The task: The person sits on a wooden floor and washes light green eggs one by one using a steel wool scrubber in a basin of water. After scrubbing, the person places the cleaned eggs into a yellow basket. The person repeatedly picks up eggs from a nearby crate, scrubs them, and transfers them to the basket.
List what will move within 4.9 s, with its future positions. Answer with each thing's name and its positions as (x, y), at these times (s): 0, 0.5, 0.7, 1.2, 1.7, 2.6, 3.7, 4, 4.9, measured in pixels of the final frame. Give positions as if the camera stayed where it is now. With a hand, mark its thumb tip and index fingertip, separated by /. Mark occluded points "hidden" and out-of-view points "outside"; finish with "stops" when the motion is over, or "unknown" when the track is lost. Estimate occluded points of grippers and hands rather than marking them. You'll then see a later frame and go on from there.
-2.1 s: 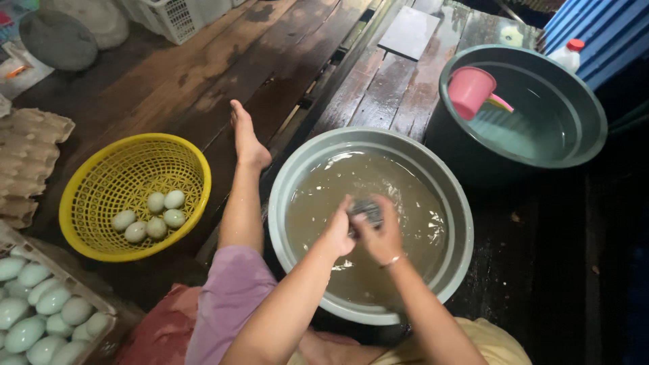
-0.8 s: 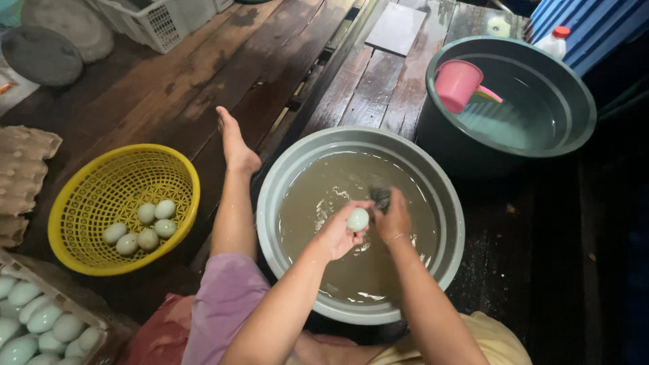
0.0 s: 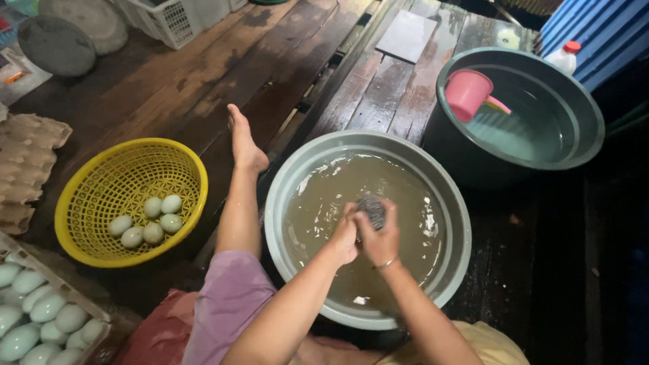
light green egg: (364, 225) (364, 227) (361, 225) (355, 217) (354, 216) (353, 214) hidden hidden (358, 255)
steel wool scrubber: (370, 212) (383, 203) (375, 207) (384, 211) (367, 216) (385, 204) (362, 216) (373, 216) (379, 273)
left hand: (224, 105)/(229, 114) (228, 103)/(232, 115) (228, 105)/(231, 114) (227, 105)/(231, 116) (228, 105)/(232, 115) (226, 106)/(231, 116) (228, 106)/(231, 116) (226, 106)/(231, 116) (356, 236)/(360, 242)
right hand: (363, 208)/(381, 199) (368, 205)/(386, 196) (356, 207)/(374, 196) (372, 220)/(383, 204) (360, 208)/(383, 194) (369, 206)/(388, 194) (358, 210)/(381, 198) (365, 214)/(386, 201) (377, 289)/(386, 269)

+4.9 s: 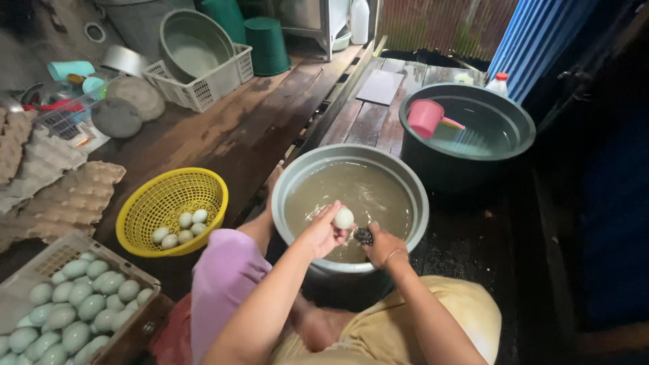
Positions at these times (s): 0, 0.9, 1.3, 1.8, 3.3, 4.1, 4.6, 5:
light green egg: (344, 218) (336, 218) (327, 213) (323, 214) (320, 203) (332, 206) (338, 207) (344, 205)
steel wool scrubber: (364, 236) (366, 238) (365, 239) (369, 238) hidden hidden hidden (363, 189)
left hand: (340, 202)/(345, 210) (328, 203)/(332, 208) (318, 200)/(323, 204) (313, 202)/(326, 209) (314, 189)/(324, 191) (336, 221)/(324, 217) (331, 198)/(340, 203) (335, 196)/(349, 201)
right hand: (363, 247)/(369, 233) (365, 247)/(372, 234) (366, 249)/(372, 233) (367, 250)/(375, 230) (347, 253)/(345, 251) (357, 260)/(357, 252) (372, 267)/(371, 264) (347, 200)/(360, 189)

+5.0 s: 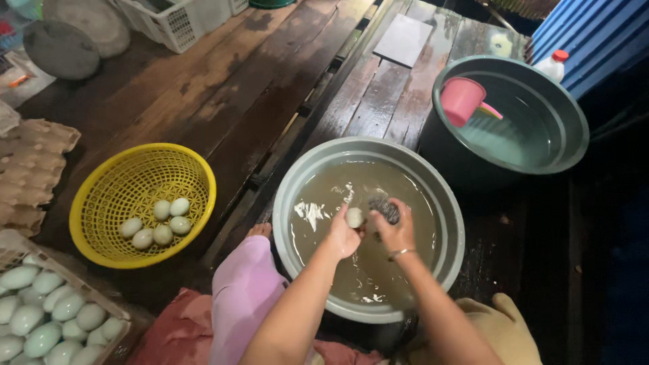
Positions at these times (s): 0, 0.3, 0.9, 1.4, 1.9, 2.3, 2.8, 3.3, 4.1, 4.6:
light green egg: (354, 217) (367, 227) (370, 231) (368, 231) (366, 231) (353, 218) (357, 225) (361, 231) (355, 222) (358, 230)
steel wool scrubber: (383, 209) (382, 209) (385, 203) (370, 210) (384, 203) (386, 210) (364, 212) (381, 205) (384, 225) (375, 211)
left hand: (345, 204)/(360, 213) (358, 208)/(373, 216) (362, 212)/(370, 217) (358, 207)/(367, 215) (366, 212)/(372, 221) (345, 203)/(356, 209) (353, 213)/(358, 214) (358, 214)/(362, 216) (344, 209)/(356, 215) (353, 213)/(359, 216)
right hand: (362, 221)/(379, 206) (363, 209)/(379, 204) (362, 201)/(376, 198) (371, 197)/(387, 197) (369, 203)/(387, 201) (372, 213)/(387, 209) (358, 210)/(377, 201) (364, 209)/(383, 203) (372, 229)/(387, 224) (360, 208)/(378, 205)

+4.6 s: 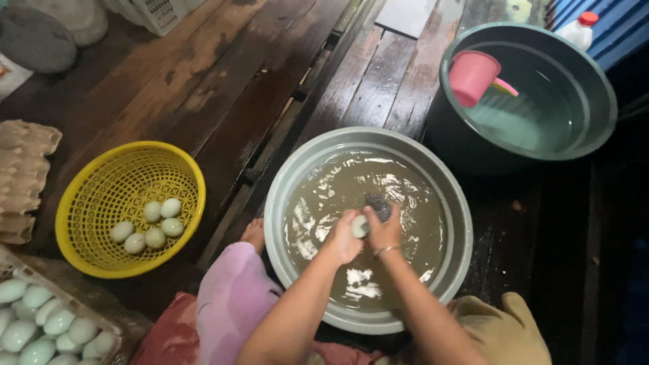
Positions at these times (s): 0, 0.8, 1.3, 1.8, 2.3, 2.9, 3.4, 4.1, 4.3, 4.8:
light green egg: (359, 226) (355, 225) (353, 224) (356, 228) hidden hidden hidden (79, 211) (1, 300) outside
steel wool scrubber: (377, 208) (366, 209) (368, 211) (370, 212) hidden hidden hidden (341, 262) (347, 261) (354, 254)
left hand: (354, 209)/(360, 212) (354, 212)/(360, 213) (346, 213)/(349, 217) (342, 204)/(365, 213) (354, 242)/(349, 239) (323, 219)/(324, 217) (339, 216)/(335, 209) (106, 206)/(68, 202) (19, 290)/outside outside
right hand: (360, 205)/(380, 201) (364, 207)/(383, 200) (372, 227)/(387, 217) (354, 215)/(371, 207) (371, 235)/(380, 230) (345, 270)/(340, 252) (340, 277)/(342, 263) (331, 276)/(339, 259) (337, 276)/(345, 249) (346, 265)/(349, 255)

